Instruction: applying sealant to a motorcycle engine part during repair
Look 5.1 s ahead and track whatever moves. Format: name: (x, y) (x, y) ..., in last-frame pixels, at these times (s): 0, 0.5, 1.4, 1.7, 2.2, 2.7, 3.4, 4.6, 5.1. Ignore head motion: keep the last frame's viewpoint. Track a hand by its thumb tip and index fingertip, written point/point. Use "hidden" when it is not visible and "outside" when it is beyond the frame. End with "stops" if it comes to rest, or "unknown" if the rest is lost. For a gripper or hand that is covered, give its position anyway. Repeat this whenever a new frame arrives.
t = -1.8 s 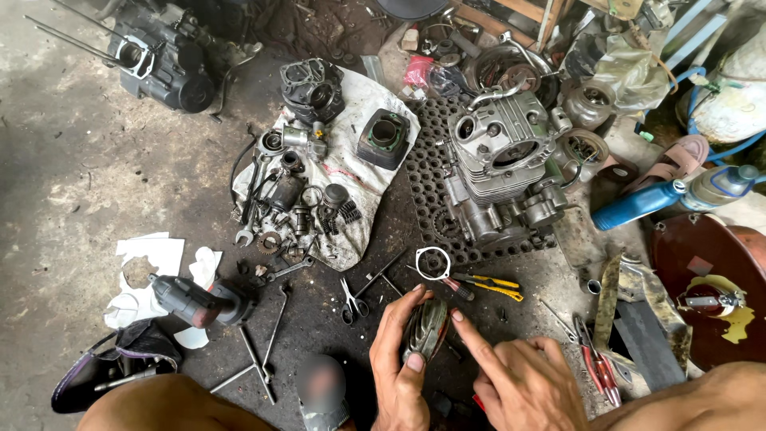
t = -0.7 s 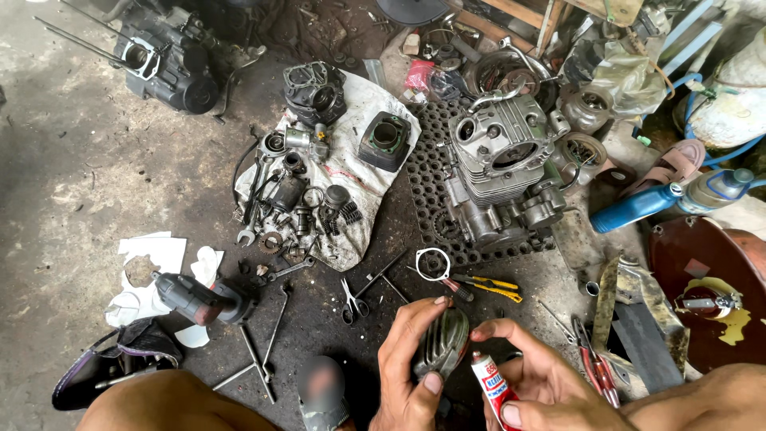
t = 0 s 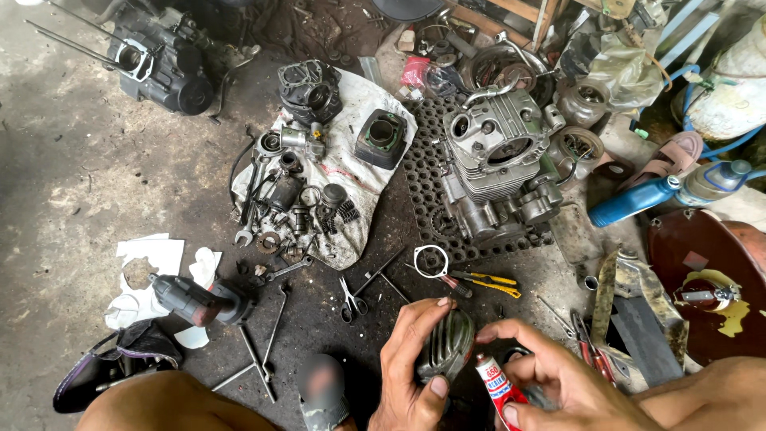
round finned metal engine cover: (446, 346) (439, 336) (421, 323) (422, 325) (421, 326) (425, 327) (422, 328) stops
red and white sealant tube: (499, 390) (490, 382) (498, 376) (494, 380) (489, 382) (476, 381) (476, 377) (480, 365) (474, 369)
left hand: (438, 385)/(449, 307) (426, 367)/(434, 292) (399, 344)/(409, 280) (400, 346)/(413, 279) (397, 347)/(410, 279) (403, 350)/(415, 281) (409, 353)/(417, 283) (408, 347)/(407, 279) (413, 348)/(409, 281)
right hand: (499, 414)/(474, 345) (493, 400)/(472, 322) (495, 386)/(491, 324) (493, 383)/(483, 324) (488, 386)/(475, 329) (481, 384)/(458, 308) (481, 379)/(460, 315) (481, 361)/(458, 309) (477, 357)/(452, 318)

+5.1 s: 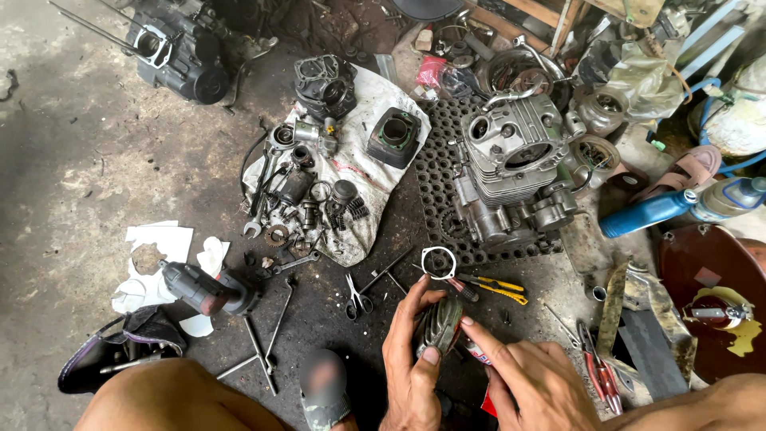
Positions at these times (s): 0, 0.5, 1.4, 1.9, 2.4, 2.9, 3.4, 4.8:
round finned metal engine cover: (439, 326) (436, 322) (440, 321) (442, 323) (437, 324) (432, 315) stops
red and white sealant tube: (488, 375) (485, 394) (484, 368) (483, 367) (482, 396) hidden hidden hidden
left hand: (432, 351)/(428, 282) (430, 340)/(423, 279) (426, 343)/(423, 275) (431, 344)/(426, 278) (432, 344)/(422, 280) (427, 332)/(419, 275) (419, 327)/(408, 277) (416, 328)/(408, 280)
right hand: (491, 363)/(468, 322) (489, 363)/(463, 322) (486, 366)/(469, 307) (482, 372)/(468, 305) (490, 358)/(462, 320) (481, 366)/(454, 319) (481, 362)/(452, 310) (467, 366)/(449, 299)

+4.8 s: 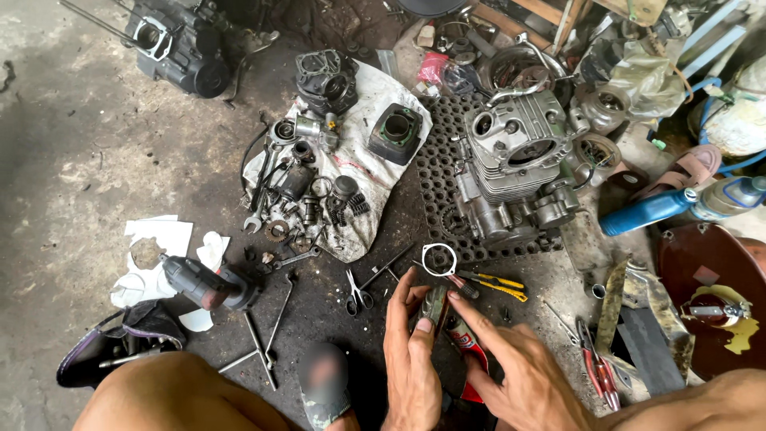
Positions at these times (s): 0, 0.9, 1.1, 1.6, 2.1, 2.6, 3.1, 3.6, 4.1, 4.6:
round finned metal engine cover: (433, 308) (428, 311) (429, 312) (445, 308) (432, 303) (439, 311) (454, 317) (458, 322) stops
red and white sealant tube: hidden (495, 353) (502, 341) (516, 336) (513, 343) (495, 366) (482, 367) (483, 371) (489, 380) (501, 386)
left hand: (421, 324)/(413, 275) (387, 300)/(427, 274) (389, 304)/(433, 275) (407, 304)/(439, 272) (402, 298)/(431, 271) (416, 311)/(435, 270) (450, 339)/(457, 277) (452, 342)/(461, 279) (456, 343)/(468, 281) (451, 333)/(466, 283)
right hand: (471, 362)/(453, 295) (489, 349)/(506, 284) (496, 341)/(516, 277) (513, 335)/(536, 271) (509, 341)/(521, 293) (490, 358)/(499, 282) (483, 369)/(473, 294) (483, 368)/(477, 291) (485, 380)/(477, 303) (500, 388)/(479, 313)

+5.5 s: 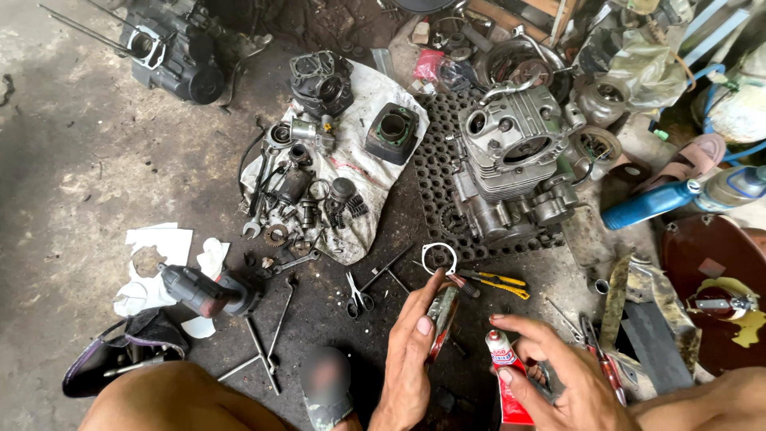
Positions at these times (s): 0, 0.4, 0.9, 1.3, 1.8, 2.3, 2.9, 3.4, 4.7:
red and white sealant tube: (509, 377) (504, 380) (503, 387) (483, 368) (490, 366) (484, 367) (487, 360) (492, 380) (492, 387)
right hand: (506, 371)/(497, 318) (503, 374)/(489, 323) (499, 380)/(481, 331) (488, 364)/(464, 308) (489, 367)/(467, 309) (489, 362)/(461, 318) (494, 357)/(466, 311) (502, 360)/(462, 322) (500, 359)/(463, 321)

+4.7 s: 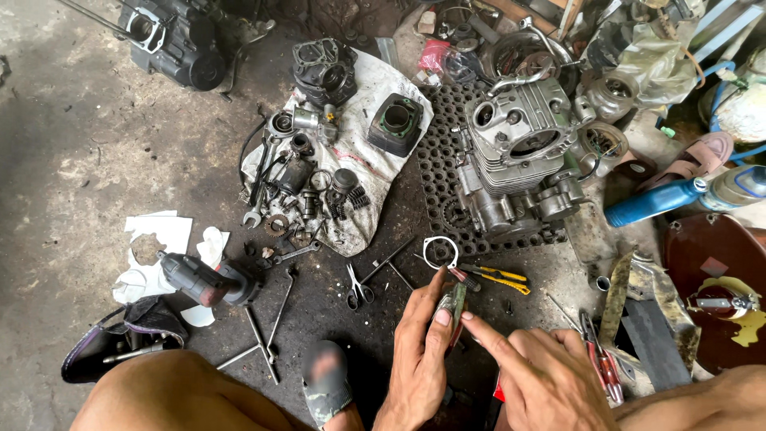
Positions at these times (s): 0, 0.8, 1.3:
red and white sealant tube: (498, 383) (491, 356) (489, 390)
left hand: (443, 315)/(445, 270) (433, 309)/(430, 268) (431, 307)/(427, 270)

